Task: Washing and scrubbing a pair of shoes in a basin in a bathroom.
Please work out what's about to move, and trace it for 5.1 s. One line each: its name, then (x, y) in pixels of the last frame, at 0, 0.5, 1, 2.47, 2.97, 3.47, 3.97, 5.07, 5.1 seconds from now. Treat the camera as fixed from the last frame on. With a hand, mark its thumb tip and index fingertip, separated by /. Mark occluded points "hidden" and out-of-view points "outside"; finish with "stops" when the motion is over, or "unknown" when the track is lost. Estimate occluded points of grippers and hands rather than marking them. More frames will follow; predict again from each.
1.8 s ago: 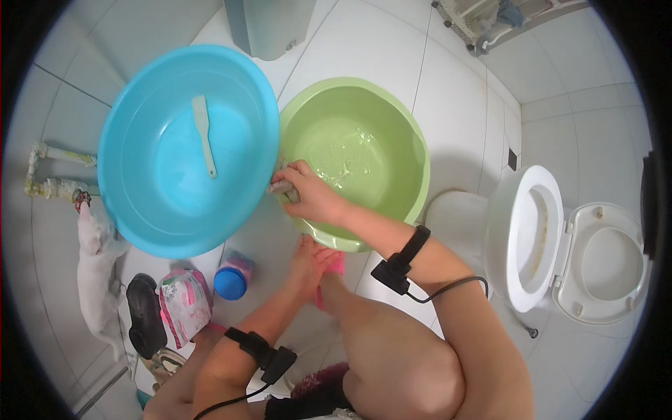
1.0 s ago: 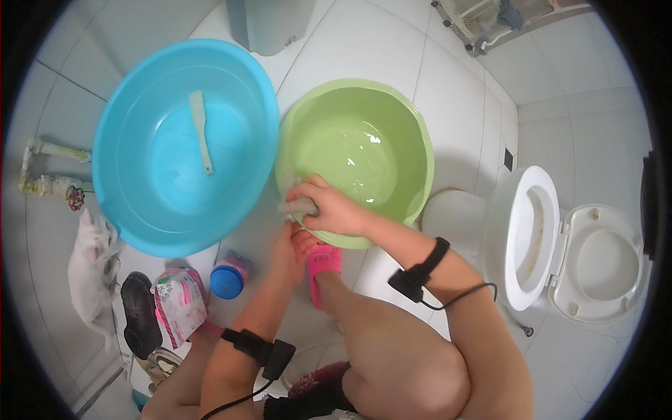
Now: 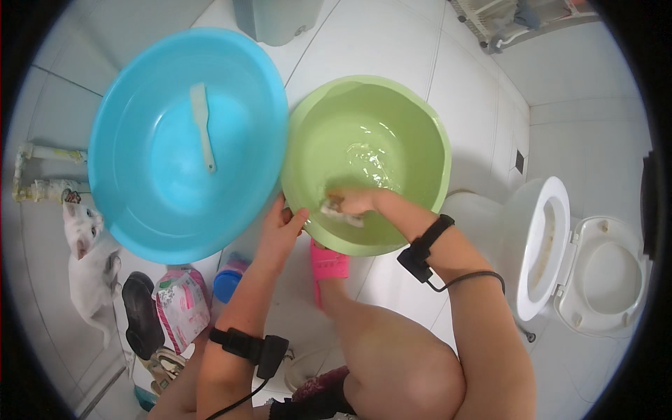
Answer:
green plastic basin: (366, 165) (367, 168) (370, 166) (374, 165) (374, 175) (369, 180) (371, 182) (367, 177) (365, 178)
beige cleaning cloth: (339, 211) (369, 129) (333, 214) (385, 238) (310, 163) (363, 240) (357, 142) (364, 239) (354, 239)
left hand: (305, 211)/(292, 192) (308, 215)/(292, 193) (309, 213)/(284, 185) (307, 211)/(285, 177) (297, 216)/(316, 219) (291, 211)/(302, 214) (293, 205)/(304, 212) (302, 227)/(303, 215) (303, 227)/(304, 215)
right hand: (341, 213)/(329, 204) (368, 162)/(366, 133) (344, 231)/(336, 215) (400, 248)/(383, 231) (295, 186)/(316, 163) (369, 249)/(362, 232) (347, 166)/(352, 138) (372, 235)/(363, 229) (357, 241)/(346, 235)

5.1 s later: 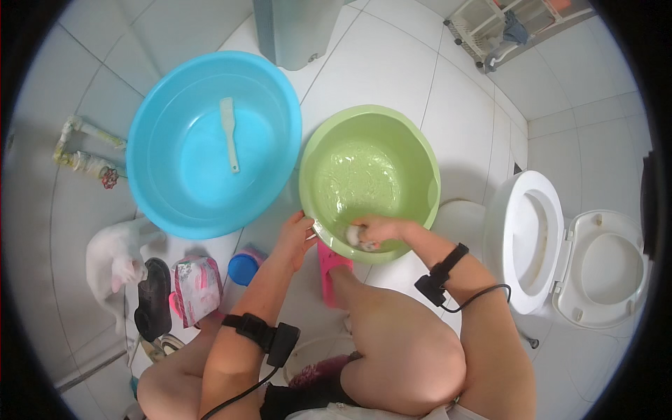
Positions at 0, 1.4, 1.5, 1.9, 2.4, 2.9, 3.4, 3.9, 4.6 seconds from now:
green plastic basin: (370, 184) (374, 184) (374, 184) (381, 177) (381, 160) (388, 132) (476, 91) (569, 161) (598, 217)
beige cleaning cloth: (358, 236) (386, 157) (392, 164) (410, 180) (435, 207) (421, 218) (472, 230) (499, 242) (516, 241)
left hand: (314, 219)/(315, 211) (315, 164)/(322, 165) (294, 184)/(290, 181) (331, 202)/(324, 198) (328, 174)/(317, 163) (306, 137)/(296, 114) outside (389, 102)/(391, 83) (351, 132)/(358, 113)
right hand: (361, 237)/(352, 234) (378, 157)/(379, 144) (384, 164)/(384, 154) (398, 175)/(398, 183) (429, 199)/(443, 197) (426, 189)/(418, 184) (488, 200)/(485, 191) (522, 230)/(520, 218) (539, 233)/(544, 217)

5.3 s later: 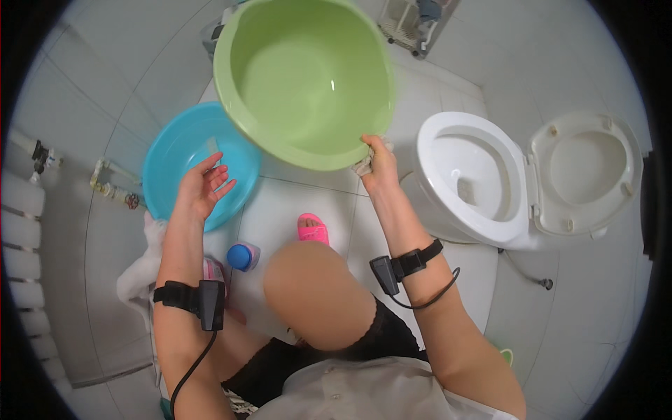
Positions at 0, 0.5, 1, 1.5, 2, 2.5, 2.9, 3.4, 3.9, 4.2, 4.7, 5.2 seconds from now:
green plastic basin: (304, 80) (332, 140) (329, 154) (313, 153) stops
beige cleaning cloth: (364, 164) (371, 191) (386, 182) (360, 196) (390, 185) (111, 199) (97, 219) (38, 161) hidden hidden (16, 197) (16, 197)
left hand: (213, 160)/(221, 156) (206, 162)/(215, 156) (214, 164)/(222, 159) (197, 169)/(205, 166) (185, 181)/(193, 173) (130, 191)/(141, 177) (109, 220)/(114, 214) (104, 222)/(110, 217) (109, 216)/(114, 206) (110, 213)/(115, 203) (156, 218)/(159, 204) (259, 175)/(264, 151)
right hand: (366, 136)/(368, 132) (371, 175)/(374, 175) (379, 180)/(390, 176) (356, 187)/(358, 181) (386, 182)/(400, 182) (143, 186)/(151, 176) (118, 187)/(123, 193) (78, 126)/(81, 130) (44, 166)/(34, 164) (38, 174)/(26, 167) (113, 142)/(107, 127) (571, 114)/(563, 98)

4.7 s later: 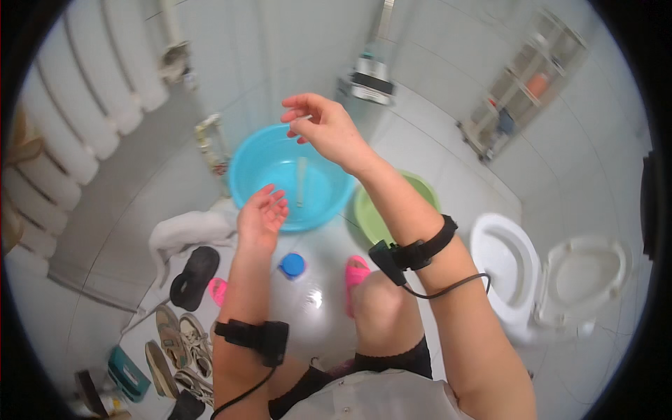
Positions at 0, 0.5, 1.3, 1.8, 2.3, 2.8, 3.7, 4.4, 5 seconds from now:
left hand: (267, 197)/(270, 187) (400, 210)/(402, 197) (516, 274)/(517, 271) (493, 263)/(495, 260) (474, 257)/(476, 253) (467, 253)/(470, 249) (475, 267)/(476, 263) (495, 286)/(496, 281) (494, 286)/(494, 281)
right hand: (299, 120)/(291, 102) (582, 235)/(581, 224) (597, 298)/(597, 291) (593, 293)/(597, 287) (593, 286)/(598, 281) (593, 284)/(598, 280) (591, 286)/(596, 281) (592, 286)/(600, 279) (586, 285)/(593, 278)

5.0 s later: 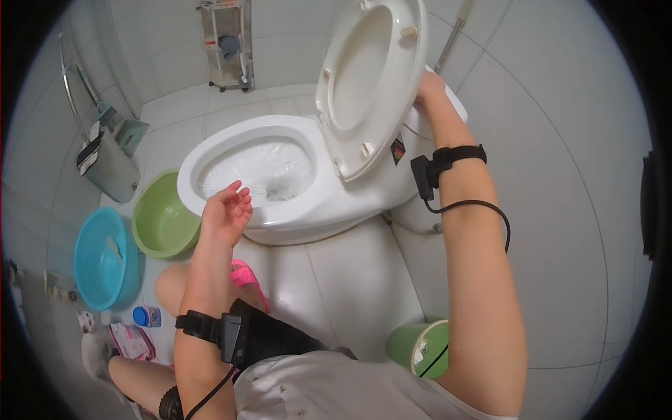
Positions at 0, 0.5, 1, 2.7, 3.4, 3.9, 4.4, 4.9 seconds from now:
white water hose: (41, 199) (41, 199) (41, 199) (41, 199) (36, 212) (24, 208) stops
left hand: (233, 191)/(238, 184) (128, 207)/(133, 198) (69, 322)/(65, 311) (68, 282)/(69, 277) (69, 285)/(71, 281) (70, 286)/(72, 282) (78, 282)/(79, 278) (82, 287)/(83, 284)
right hand: (397, 82)/(411, 69) (412, 35)/(408, 21) (74, 125)/(79, 114) (42, 190)/(45, 182) (66, 216)/(71, 214) (26, 166)/(29, 166) unknown

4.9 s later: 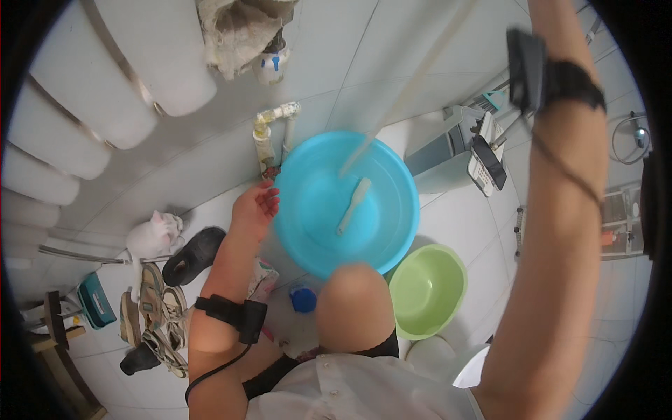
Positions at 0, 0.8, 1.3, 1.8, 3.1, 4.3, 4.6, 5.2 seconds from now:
pink and white detergent bag: (262, 279) (262, 279) (262, 279) (260, 274) (257, 196) stops
left hand: (266, 190)/(272, 184) (231, 229)/(237, 219) (234, 250)/(235, 244) (250, 277)/(252, 273) (104, 344)/(103, 335) (170, 344)/(167, 339) (164, 344)/(161, 340) (132, 326)/(121, 322)

